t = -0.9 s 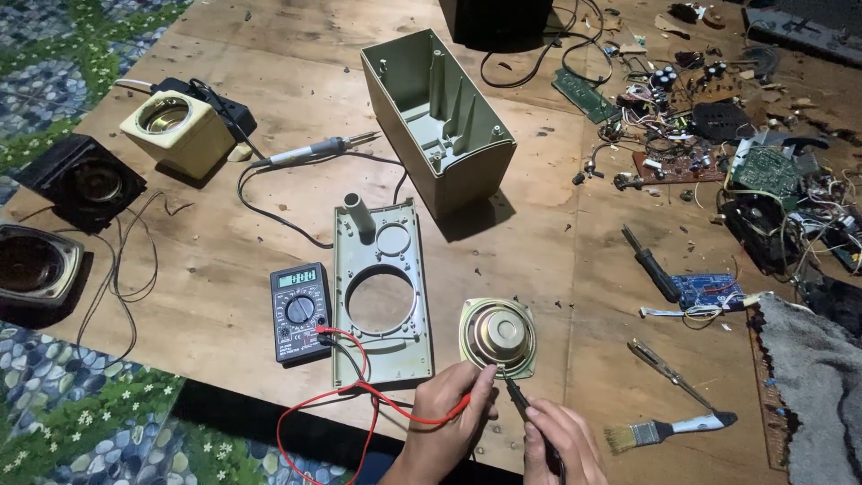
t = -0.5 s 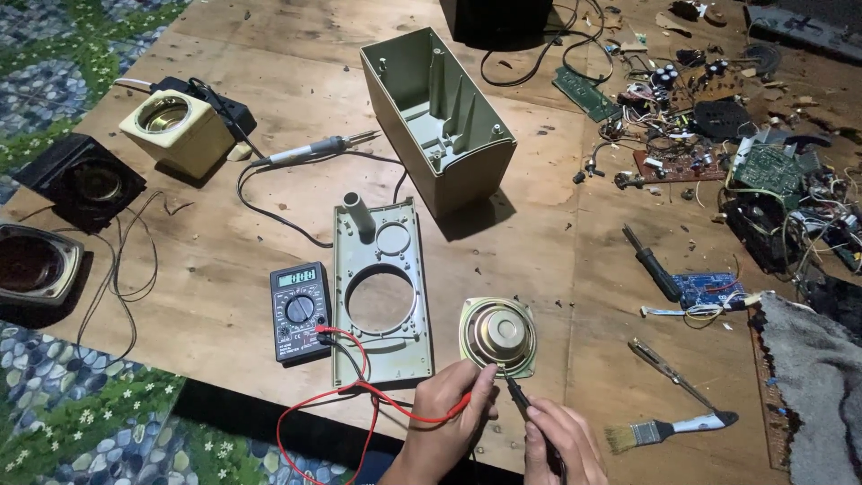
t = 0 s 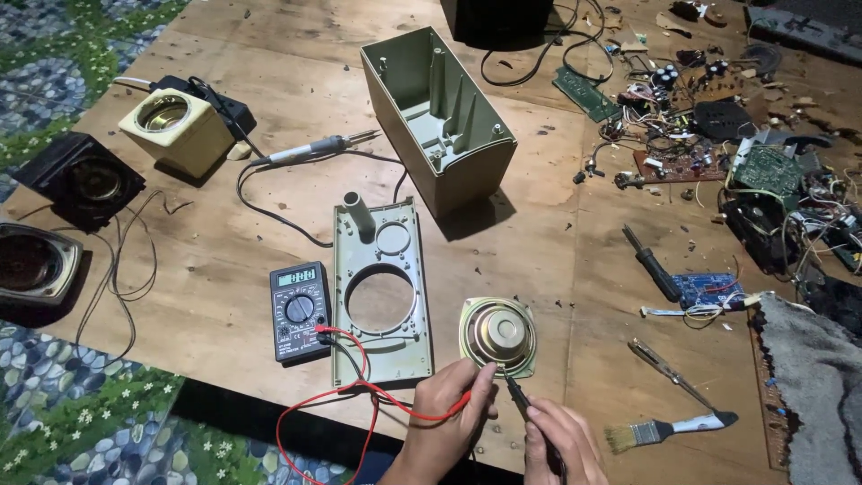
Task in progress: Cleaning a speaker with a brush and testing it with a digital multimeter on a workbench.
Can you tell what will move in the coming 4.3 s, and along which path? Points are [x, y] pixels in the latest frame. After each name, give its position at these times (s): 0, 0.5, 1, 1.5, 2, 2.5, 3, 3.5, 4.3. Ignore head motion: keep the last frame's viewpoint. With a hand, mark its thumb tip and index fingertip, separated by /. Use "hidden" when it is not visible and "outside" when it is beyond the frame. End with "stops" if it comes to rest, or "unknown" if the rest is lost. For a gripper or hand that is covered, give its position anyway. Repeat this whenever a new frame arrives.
left hand: [490, 369]/[476, 403] [491, 368]/[481, 401] [492, 370]/[480, 401] [493, 369]/[479, 400] [499, 377]/[489, 383] [493, 376]/[480, 396] stops

